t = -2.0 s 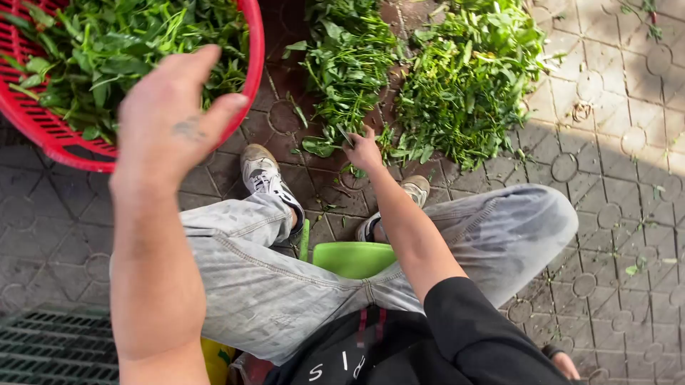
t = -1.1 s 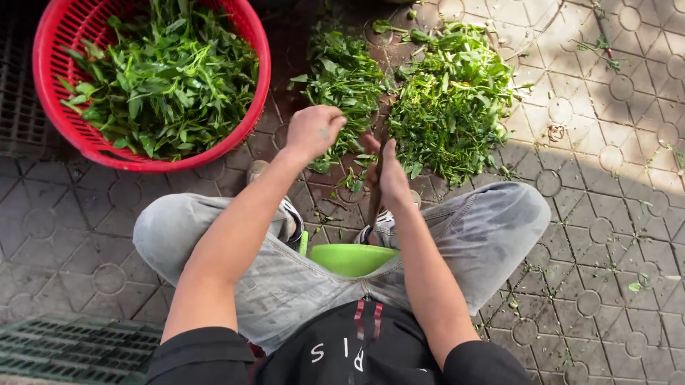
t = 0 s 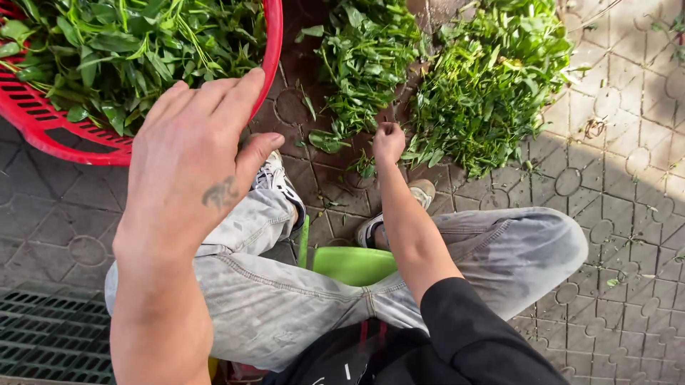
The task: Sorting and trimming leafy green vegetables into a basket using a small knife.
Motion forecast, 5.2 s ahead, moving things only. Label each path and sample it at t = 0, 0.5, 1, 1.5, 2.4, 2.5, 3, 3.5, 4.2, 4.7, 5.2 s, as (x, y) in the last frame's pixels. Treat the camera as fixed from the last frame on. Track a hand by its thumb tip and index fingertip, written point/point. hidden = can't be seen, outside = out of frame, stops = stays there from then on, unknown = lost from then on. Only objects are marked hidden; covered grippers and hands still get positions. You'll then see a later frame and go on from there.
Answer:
small knife: (385, 135) (377, 140) (407, 164) (392, 198) (374, 132) (376, 152) (405, 150) (402, 180) (411, 176) (436, 158) (364, 138)
leafy green sprig: hidden (361, 127) (370, 148) (377, 145) hidden hidden hidden hidden hidden hidden hidden
leafy green sprig: hidden hidden hidden hidden hidden (355, 121) (370, 138) (371, 144) (369, 166) (353, 181) hidden
left hand: (278, 141)/(260, 75) (300, 148)/(295, 88) (360, 146)/(355, 140) (372, 140)/(366, 140) (293, 154)/(283, 95) (294, 149)/(286, 99) (365, 151)/(370, 133) (372, 136)/(370, 145) (389, 160)/(381, 171) (382, 164)/(373, 178) (89, 30)/outside
right hand: (385, 125)/(379, 133) (368, 141)/(372, 136) (390, 144)/(390, 139) (398, 156)/(390, 134) (366, 123)/(371, 126) (366, 125)/(369, 127) (380, 147)/(384, 138) (424, 130)/(402, 128) (465, 128)/(446, 119) (425, 136)/(426, 140) (362, 146)/(358, 117)

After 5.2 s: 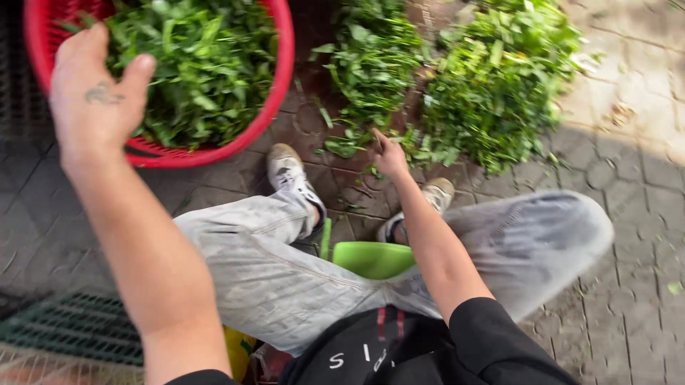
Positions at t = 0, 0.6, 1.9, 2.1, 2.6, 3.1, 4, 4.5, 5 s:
small knife: (379, 147) (405, 156) (410, 177) (429, 158) (413, 137) (405, 147) (413, 158) (407, 161) (400, 157)
leafy green sprig: (359, 139) (377, 134) (387, 140) (280, 59) hidden hidden hidden hidden hidden
handful of leafy greens: hidden hidden hidden hidden (151, 67) (146, 20) outside outside outside
leafy green sprig: hidden hidden hidden hidden hidden (375, 118) (376, 129) (371, 135) (366, 130)
left hand: (146, 61)/(108, 38) (330, 121)/(339, 74) (385, 144)/(373, 136) (273, 76)/(266, 83) (196, 93)/(163, 70) (156, 55)/(141, 52) outside outside outside
right hand: (377, 154)/(372, 128) (400, 119)/(397, 115) (437, 114)/(426, 126) (490, 119)/(467, 142) (408, 118)/(409, 116) (397, 116)/(397, 121) (408, 121)/(410, 127) (402, 128)/(403, 135) (397, 120)/(393, 126)

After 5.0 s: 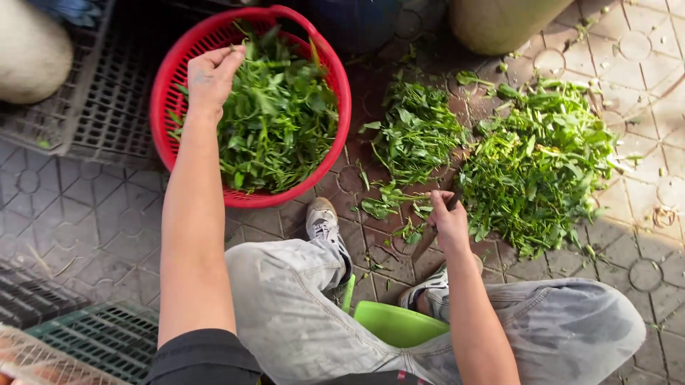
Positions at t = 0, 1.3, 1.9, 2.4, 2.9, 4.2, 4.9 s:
small knife: (435, 226) (235, 129) (455, 194) (479, 247) (472, 229) (442, 250) (450, 242)
handful of leafy greens: (248, 70) (200, 106) hidden hidden hidden hidden hidden
leafy green sprig: (405, 197) hidden (416, 185) (465, 199) (345, 138) hidden hidden
left hand: (242, 53)/(244, 48) (201, 107)/(198, 110) (394, 253)/(388, 242) (458, 195)/(458, 199) (343, 153)/(344, 139) (408, 201)/(407, 201) (425, 216)/(428, 213)
right hand: (434, 191)/(430, 196) (212, 128)/(228, 132) (444, 158)/(447, 162) (512, 210)/(472, 197) (540, 202)/(512, 198) (474, 196)/(444, 194) (448, 203)/(442, 202)

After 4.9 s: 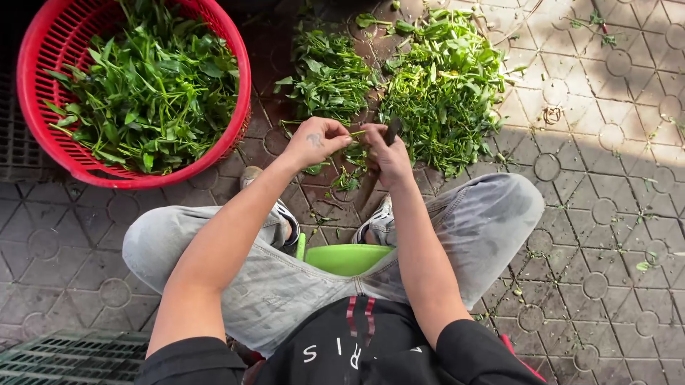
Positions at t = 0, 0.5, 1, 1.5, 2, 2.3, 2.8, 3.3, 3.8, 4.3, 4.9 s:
small knife: (379, 163) (385, 155) (362, 121) (355, 155) (359, 173) (372, 181) (379, 162) (369, 162) (365, 131) (384, 140) (372, 161)
leafy green sprig: hidden hidden hidden (322, 141) (334, 117) (348, 115) (344, 141) hidden hidden hidden hidden
leafy green sprig: hidden hidden hidden hidden hidden hidden hidden hidden (336, 115) (340, 119) (337, 130)
left hand: (350, 142)/(352, 140) (308, 136)/(306, 125) (207, 88)/(173, 46) (271, 110)/(265, 86) (334, 118)/(331, 119) (333, 123)/(332, 118) (332, 156)/(331, 135) (183, 88)/(137, 43) (249, 121)/(237, 79) (318, 124)/(315, 118) (332, 134)/(335, 136)
right hand: (367, 125)/(363, 127) (387, 118)/(380, 116) (348, 119)/(348, 115) (337, 151)/(337, 145) (341, 149)/(343, 145) (375, 130)/(370, 118) (435, 118)/(414, 116) (368, 130)/(370, 126) (351, 120)/(352, 125) (373, 110)/(372, 125) (381, 118)/(357, 115)

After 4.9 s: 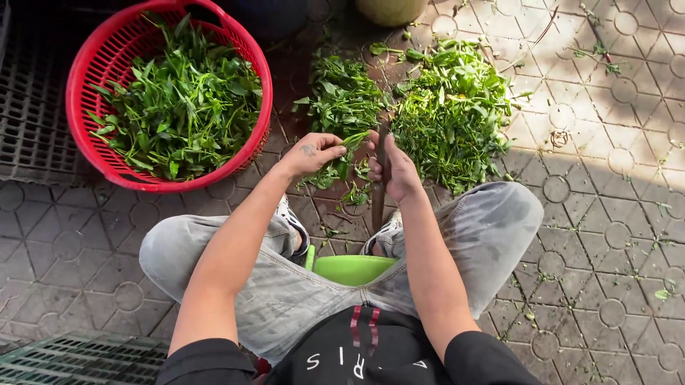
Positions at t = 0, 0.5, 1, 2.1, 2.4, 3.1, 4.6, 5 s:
small knife: (381, 174) (376, 183) (394, 172) (426, 158) (376, 166) (377, 176) (362, 181) (357, 185)
leafy green sprig: (349, 145) (350, 153) (275, 108) hidden hidden hidden hidden hidden
leafy green sprig: hidden hidden hidden hidden hidden (342, 161) (340, 159) (331, 151)
left hand: (344, 149)/(347, 152) (359, 157)/(359, 158) (273, 113)/(277, 108) (273, 151)/(269, 109) (278, 159)/(273, 120) (286, 162)/(284, 120) (332, 171)/(327, 167) (321, 155)/(324, 161)
right hand: (390, 134)/(368, 132) (372, 140)/(370, 131) (418, 131)/(408, 140) (432, 145)/(435, 143) (389, 123)/(377, 133) (372, 156)/(377, 159) (352, 148)/(358, 150) (357, 146)/(348, 143)

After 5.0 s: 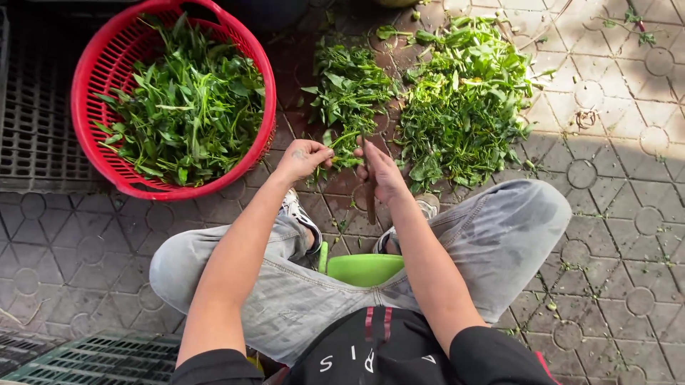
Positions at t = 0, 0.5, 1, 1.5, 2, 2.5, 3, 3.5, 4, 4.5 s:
small knife: (369, 182) hidden hidden hidden (402, 166) (395, 168) (367, 179) (376, 150) (406, 146) (379, 157)
leafy green sprig: (340, 148) (237, 105) hidden hidden hidden hidden hidden hidden hidden hidden
leafy green sprig: hidden hidden hidden hidden (355, 145) (357, 160) (294, 92) (340, 148) hidden hidden
left hand: (331, 153)/(334, 158) (252, 128)/(239, 118) (274, 147)/(260, 134) (289, 123)/(285, 103) (347, 138)/(346, 137) (352, 143)/(359, 145) (299, 93)/(309, 96) (339, 139)/(337, 136) (186, 106)/(136, 81) (282, 157)/(273, 128)
right hand: (368, 142)/(358, 138) (422, 140)/(420, 152) (370, 158)/(373, 157) (369, 137)/(372, 135) (410, 116)/(389, 123) (410, 113)/(400, 121) (364, 143)/(358, 117) (397, 96)/(385, 102) (397, 119)/(395, 120) (368, 156)/(370, 152)

